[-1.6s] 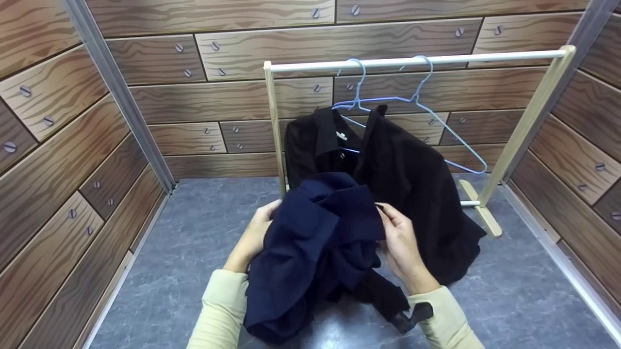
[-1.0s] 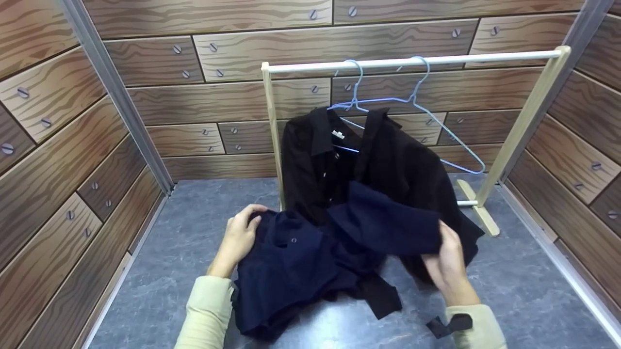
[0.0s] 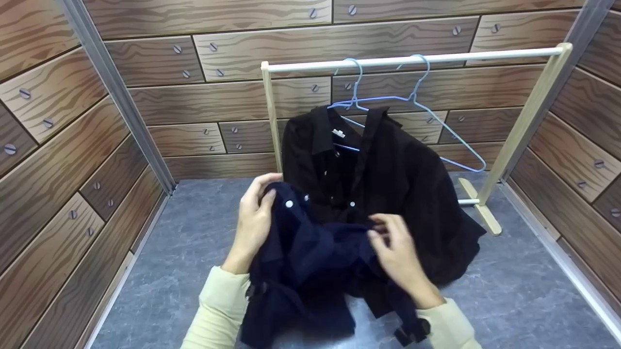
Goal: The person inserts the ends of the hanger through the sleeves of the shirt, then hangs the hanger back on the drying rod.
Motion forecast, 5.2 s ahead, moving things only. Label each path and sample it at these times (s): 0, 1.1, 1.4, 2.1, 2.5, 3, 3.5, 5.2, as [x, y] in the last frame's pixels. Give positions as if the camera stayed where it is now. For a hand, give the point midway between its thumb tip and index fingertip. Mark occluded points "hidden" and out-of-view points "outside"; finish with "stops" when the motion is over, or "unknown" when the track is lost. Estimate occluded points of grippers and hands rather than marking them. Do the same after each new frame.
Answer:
navy blue button-up shirt: [312, 260] [325, 262] [327, 260] [329, 271] [331, 265] [330, 285] [316, 280] hidden
left hand: [288, 188] [286, 236] [278, 205] [333, 212] [295, 215] [321, 251] [292, 250] unknown
right hand: [379, 227] [379, 196] [388, 207] [355, 212] [376, 206] [348, 233] [388, 251] [322, 291]

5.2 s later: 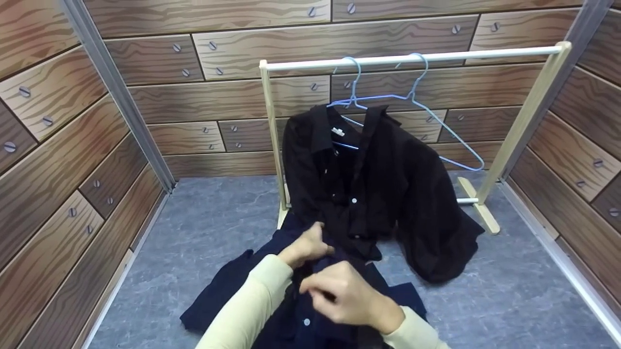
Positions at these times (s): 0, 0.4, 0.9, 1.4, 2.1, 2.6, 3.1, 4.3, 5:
navy blue button-up shirt: hidden [307, 281] [309, 260] [307, 260] [318, 266] [319, 268] [319, 248] [334, 265] [331, 284]
right hand: [318, 289] [338, 259] [348, 235] [347, 228] [363, 190] [360, 186] unknown

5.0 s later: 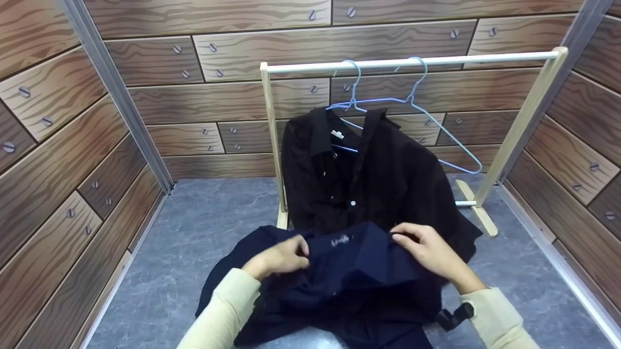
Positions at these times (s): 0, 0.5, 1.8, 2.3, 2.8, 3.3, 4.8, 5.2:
light blue wire hanger: [409, 106] [409, 106] [410, 104] [411, 103] [412, 99] [431, 86] [475, 107] [433, 156]
left hand: [317, 261] [313, 235] [315, 247] [311, 251] [310, 252] [311, 252] [314, 247] [314, 241]
right hand: [396, 240] [407, 235] [460, 140] [460, 140] [466, 131] [484, 123] [535, 150] [503, 181]

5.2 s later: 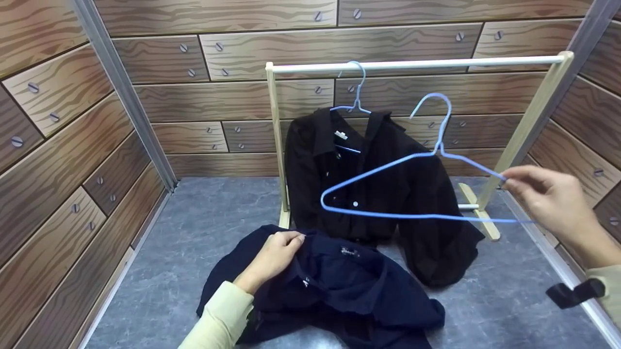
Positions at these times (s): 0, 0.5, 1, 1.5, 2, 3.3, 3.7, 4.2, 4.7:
light blue wire hanger: [437, 158] [410, 193] [379, 208] [347, 220] [329, 236] [322, 229] [321, 233] [322, 238] [327, 241]
left hand: [315, 241] [311, 232] [323, 228] [344, 222] [355, 226] [338, 216] [334, 222] [333, 229] [337, 230]
right hand: [506, 185] [483, 208] [454, 216] [421, 224] [402, 235] [395, 258] [412, 246] [431, 226] [440, 222]

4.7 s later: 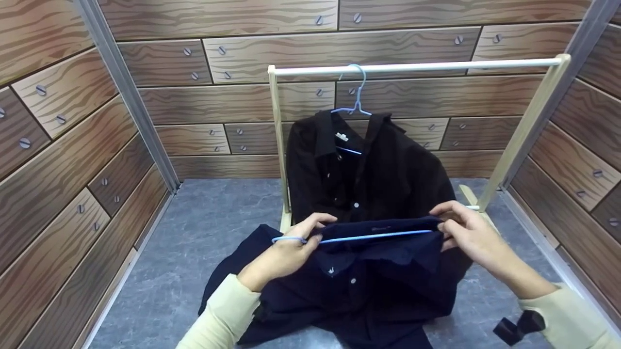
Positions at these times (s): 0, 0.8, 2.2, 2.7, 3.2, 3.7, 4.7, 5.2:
navy blue button-up shirt: [338, 287] [333, 291] [340, 278] [339, 272] [339, 262] [339, 252] [350, 221] [358, 207]
light blue wire hanger: [328, 241] [350, 243] [365, 204] [368, 197] [365, 178] [363, 159] [361, 106] [365, 92]
left hand: [338, 231] [357, 226] [316, 228] [322, 215] [316, 197] [316, 181] [322, 101] [323, 99]
right hand: [440, 223] [381, 232] [406, 215] [398, 208] [409, 187] [421, 178] [423, 124] [422, 113]

